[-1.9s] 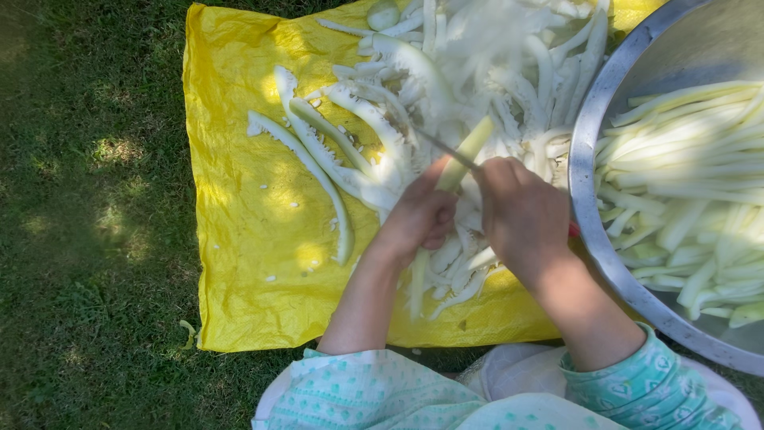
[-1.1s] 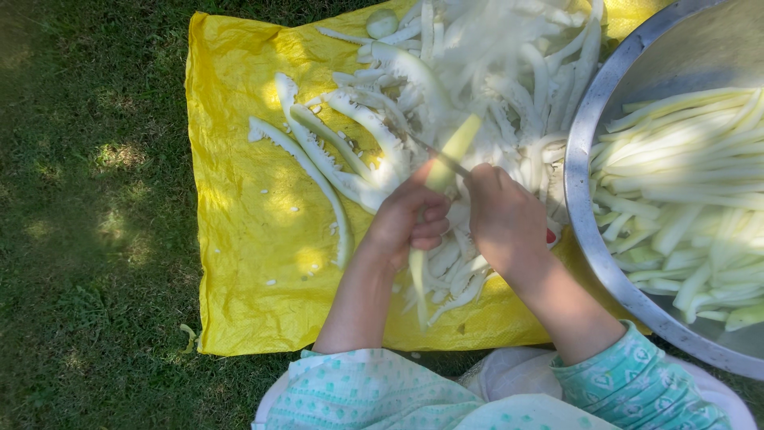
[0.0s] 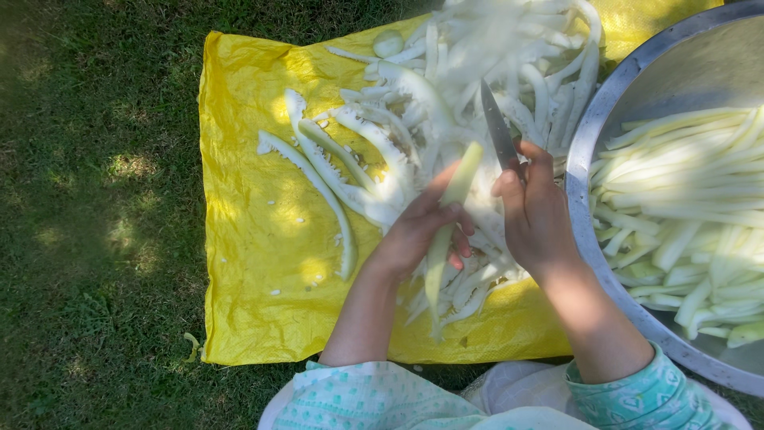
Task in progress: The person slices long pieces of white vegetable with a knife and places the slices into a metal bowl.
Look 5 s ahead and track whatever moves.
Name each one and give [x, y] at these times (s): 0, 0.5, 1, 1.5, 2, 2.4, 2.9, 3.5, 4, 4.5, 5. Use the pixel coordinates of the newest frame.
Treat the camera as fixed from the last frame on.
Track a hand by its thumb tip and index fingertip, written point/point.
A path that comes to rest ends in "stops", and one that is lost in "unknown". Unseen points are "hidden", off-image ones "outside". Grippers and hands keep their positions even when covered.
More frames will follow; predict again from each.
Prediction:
red-handled knife: [511, 165] [503, 171] [464, 198] [474, 185] [509, 170] [492, 197] [470, 211] [443, 177] [482, 183] [478, 213] [452, 211]
long pale green gourd strip: [443, 233] [434, 225] [434, 228] [430, 230] [418, 222] [432, 227] [415, 223] [408, 209] [437, 208] [420, 173] [449, 172]
left hand: [456, 210]/[463, 168] [448, 199]/[457, 159] [449, 202]/[458, 161] [451, 205]/[459, 165] [449, 200]/[450, 161] [483, 225]/[474, 203] [448, 234]/[444, 216] [438, 195]/[436, 191] [466, 208]/[469, 209] [398, 186]/[394, 168] [407, 182]/[418, 162]
right hand: [505, 171]/[513, 144] [510, 178]/[511, 171] [477, 208]/[476, 200] [479, 203]/[476, 194] [509, 182]/[515, 179] [500, 183]/[486, 182] [564, 147]/[554, 142] [492, 185]/[500, 181] [485, 177]/[468, 188] [443, 213]/[463, 174] [459, 226]/[464, 223]

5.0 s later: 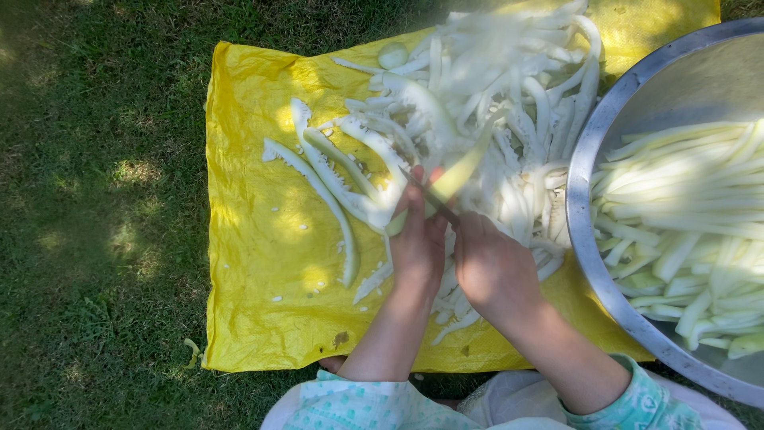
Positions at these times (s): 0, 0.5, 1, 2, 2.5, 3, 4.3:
red-handled knife: [454, 220] [494, 184] [445, 216] [499, 192] [491, 186] [466, 192] [501, 189]
long pale green gourd strip: [450, 182] [467, 194] [455, 183] [453, 205] [419, 205] [429, 205] [456, 223]
left hand: [409, 191]/[420, 171] [432, 198]/[439, 176] [405, 190]/[424, 173] [432, 192]/[453, 177] [406, 190]/[424, 173] [411, 189]/[435, 180] [486, 232]/[478, 230]
right hand: [461, 235]/[465, 232] [494, 196]/[503, 194] [452, 237]/[457, 233] [479, 187]/[478, 204] [491, 193]/[500, 203] [469, 214]/[477, 215] [500, 189]/[485, 178]

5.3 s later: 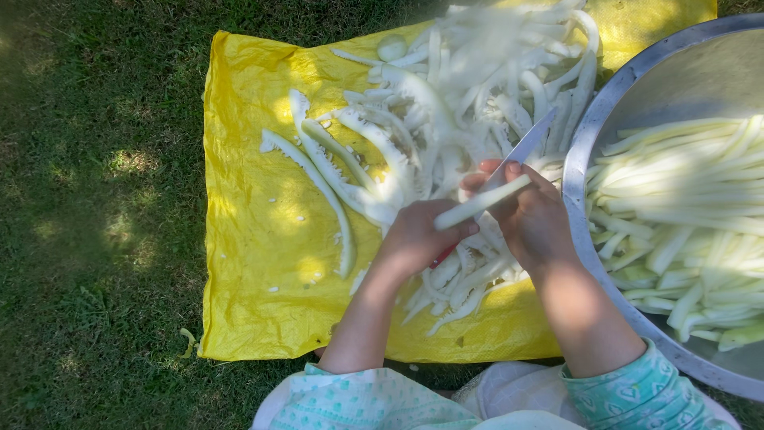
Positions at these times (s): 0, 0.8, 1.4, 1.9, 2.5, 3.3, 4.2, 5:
red-handled knife: [494, 185] [552, 177] [528, 190] [497, 197] [526, 185] [528, 182] [493, 208] [504, 200]
long pale green gourd strip: [444, 220] [461, 219] [455, 222] [456, 219] [477, 206] [504, 196] [483, 208] [485, 206]
left hand: [477, 231]/[470, 229] [479, 226]/[486, 184] [481, 228]/[491, 187] [481, 220]/[490, 183] [477, 226]/[482, 175] [478, 228]/[480, 178] [488, 220]/[486, 174] [482, 219]/[492, 184]
right hand: [517, 168]/[491, 172] [511, 197]/[535, 163] [480, 218]/[511, 187] [483, 204]/[491, 199] [496, 207]/[508, 181] [556, 184]/[512, 211] [509, 204]/[481, 219] [503, 208]/[482, 212]

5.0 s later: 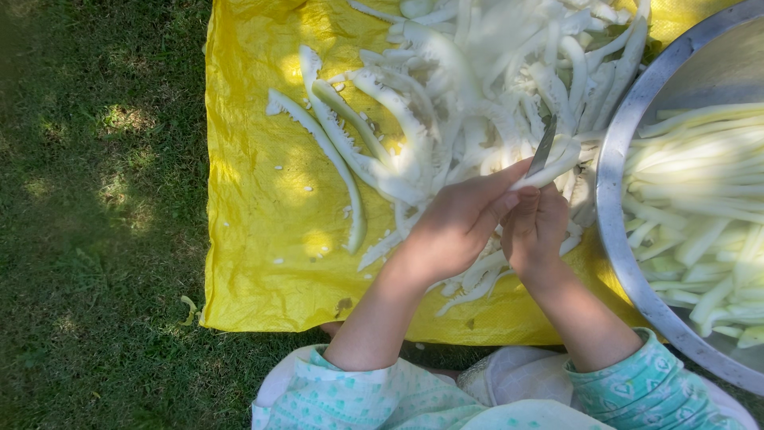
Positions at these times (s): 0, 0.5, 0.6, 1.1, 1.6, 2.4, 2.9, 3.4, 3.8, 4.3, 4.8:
red-handled knife: [532, 179] [547, 172] [549, 175] [522, 174] [485, 213] [644, 173] outside outside [728, 175] [510, 182] [502, 183]
long pale green gourd strip: [516, 185] [515, 184] [518, 184] [518, 172] [457, 139] [641, 135] outside outside hidden hidden hidden
left hand: [511, 200]/[525, 161] [510, 196]/[529, 155] [516, 200]/[533, 165] [505, 189]/[512, 159] [444, 152]/[456, 109] [518, 208]/[550, 173] [714, 166]/[735, 149] [711, 182]/[718, 169] [643, 165]/[658, 155] [403, 165]/[418, 153] [277, 140]/[283, 119]
right hand: [532, 189]/[505, 191] [537, 187]/[517, 182] [533, 186]/[520, 183] [520, 175]/[498, 190] [484, 179]/[469, 200] [642, 136]/[639, 110] outside outside [734, 165]/[752, 134] [496, 176]/[494, 157] [483, 186]/[484, 171]

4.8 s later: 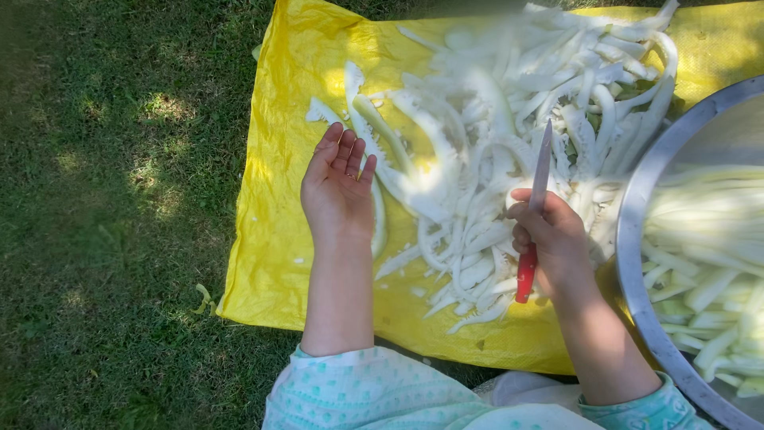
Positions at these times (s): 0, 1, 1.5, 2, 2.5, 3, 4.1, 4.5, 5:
red-handled knife: [536, 211] [335, 149] [357, 135] [455, 171] [563, 209] [577, 214] [568, 202] [566, 201] [530, 202]
curved white gourd strip with seeds: [372, 182] [356, 146] [359, 137] [452, 132] [507, 193] [516, 200] [520, 210] stops
left hand: [330, 148]/[336, 129] [289, 176]/[298, 162] [293, 170]/[294, 154] [407, 147]/[414, 131] [493, 211]/[495, 185] [498, 208]/[522, 184] [511, 221]/[533, 190] [514, 220]/[536, 188] [509, 217]/[525, 186]
right hand: [518, 212]/[518, 198] [329, 154]/[327, 137] [343, 145]/[355, 135] [428, 156]/[448, 171] [528, 209]/[530, 203] [518, 225]/[566, 209] [511, 224]/[566, 200] [509, 217]/[558, 201] [514, 211]/[504, 209]

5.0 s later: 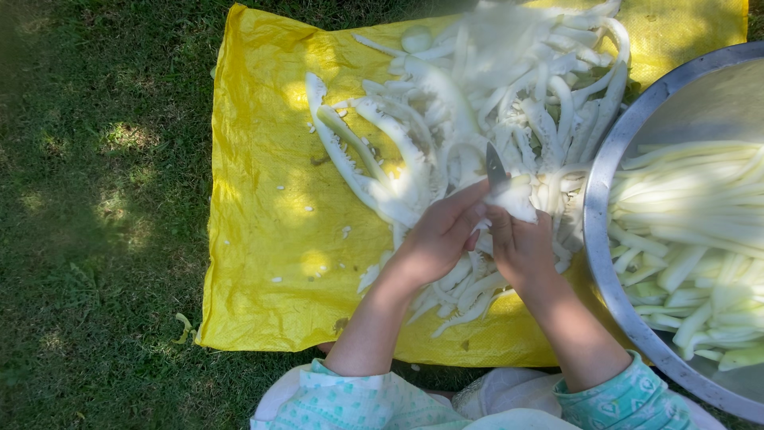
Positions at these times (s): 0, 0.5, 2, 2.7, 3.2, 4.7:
red-handled knife: [503, 195] [531, 183] [490, 200] [495, 196] [525, 190] [492, 193]
curved white gourd strip with seeds: [492, 203] [504, 195] [499, 196] [489, 200] [489, 204] [471, 226]
left hand: [481, 211]/[495, 179] [481, 212]/[500, 177] [477, 204]/[498, 184] [470, 208]/[493, 187] [469, 212]/[491, 187] [472, 190]/[488, 180]
right hand: [487, 205]/[479, 204] [533, 193]/[516, 220] [478, 209]/[468, 210] [477, 204]/[475, 198] [530, 179]/[512, 212] [486, 198]/[472, 194]

